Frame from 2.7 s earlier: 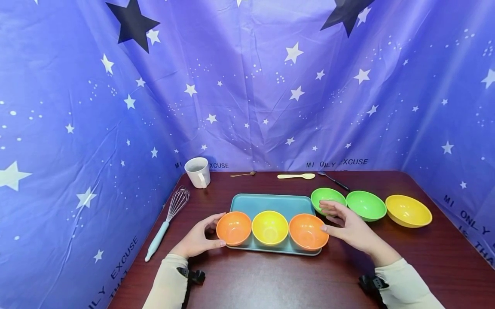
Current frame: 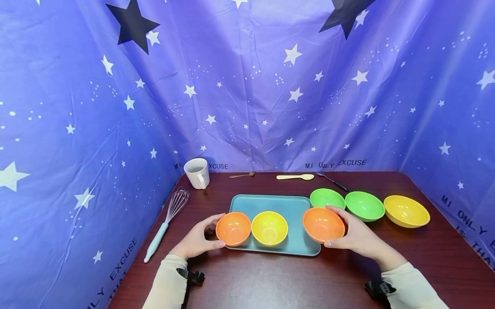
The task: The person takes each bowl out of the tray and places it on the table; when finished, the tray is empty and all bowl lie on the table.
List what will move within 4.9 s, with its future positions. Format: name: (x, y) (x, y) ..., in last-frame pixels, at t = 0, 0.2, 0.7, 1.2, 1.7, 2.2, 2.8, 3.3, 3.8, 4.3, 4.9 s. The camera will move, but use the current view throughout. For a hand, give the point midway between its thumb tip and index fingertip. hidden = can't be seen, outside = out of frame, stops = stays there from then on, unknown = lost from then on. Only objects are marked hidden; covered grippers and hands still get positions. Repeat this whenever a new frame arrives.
orange plastic bowl: (323, 225) (330, 228) (338, 235) stops
right hand: (331, 225) (337, 228) (346, 236) (346, 236) (345, 236) (345, 236) (351, 218) (323, 210) (295, 219) (283, 224) (278, 230)

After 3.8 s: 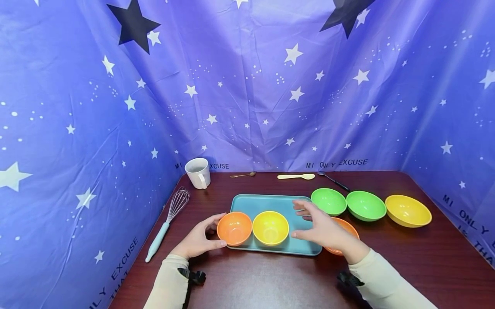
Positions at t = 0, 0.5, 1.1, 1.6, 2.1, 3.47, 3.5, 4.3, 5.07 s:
yellow plastic bowl: (271, 228) (271, 228) (271, 228) (271, 229) (271, 228) (294, 207) (296, 207) (336, 207) (380, 219)
left hand: (229, 230) (229, 230) (229, 230) (229, 230) (229, 230) (228, 236) (228, 237) stops
right hand: (296, 218) (284, 223) (279, 230) (277, 229) (277, 228) (301, 209) (303, 209) (345, 207) (391, 221)

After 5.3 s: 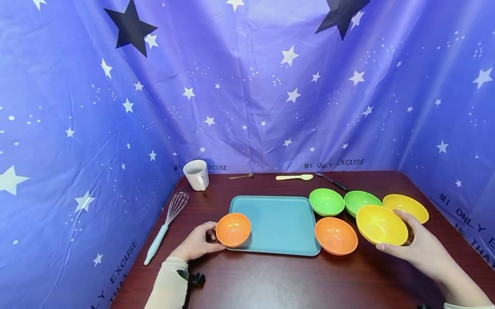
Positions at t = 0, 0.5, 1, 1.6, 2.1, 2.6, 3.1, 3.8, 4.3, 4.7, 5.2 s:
yellow plastic bowl: (382, 227) (382, 236) (380, 239) stops
right hand: (393, 227) (392, 236) (394, 239) (399, 226) (354, 201) (307, 201) (283, 207) (257, 220) (250, 228) (244, 230) (241, 230)

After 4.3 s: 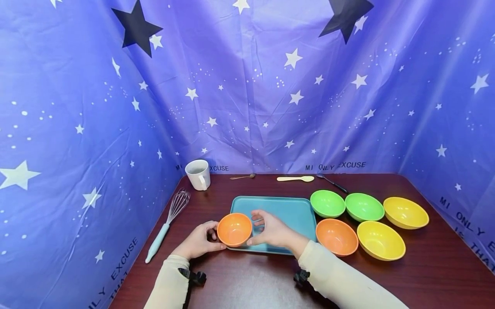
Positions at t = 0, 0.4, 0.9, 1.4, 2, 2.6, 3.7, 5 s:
orange plastic bowl: (234, 230) (234, 230) (235, 230) (234, 229) (240, 222) (267, 210) (347, 205) (436, 236)
right hand: (252, 228) (246, 231) (243, 230) (242, 229) (247, 222) (273, 211) (357, 206) (451, 236)

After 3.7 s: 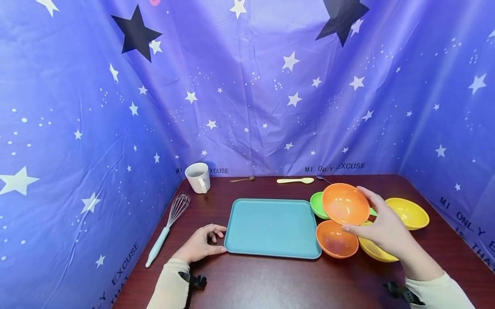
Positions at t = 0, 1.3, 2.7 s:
orange plastic bowl: (346, 205) (436, 236) (432, 249)
right hand: (356, 206) (451, 236) (449, 252)

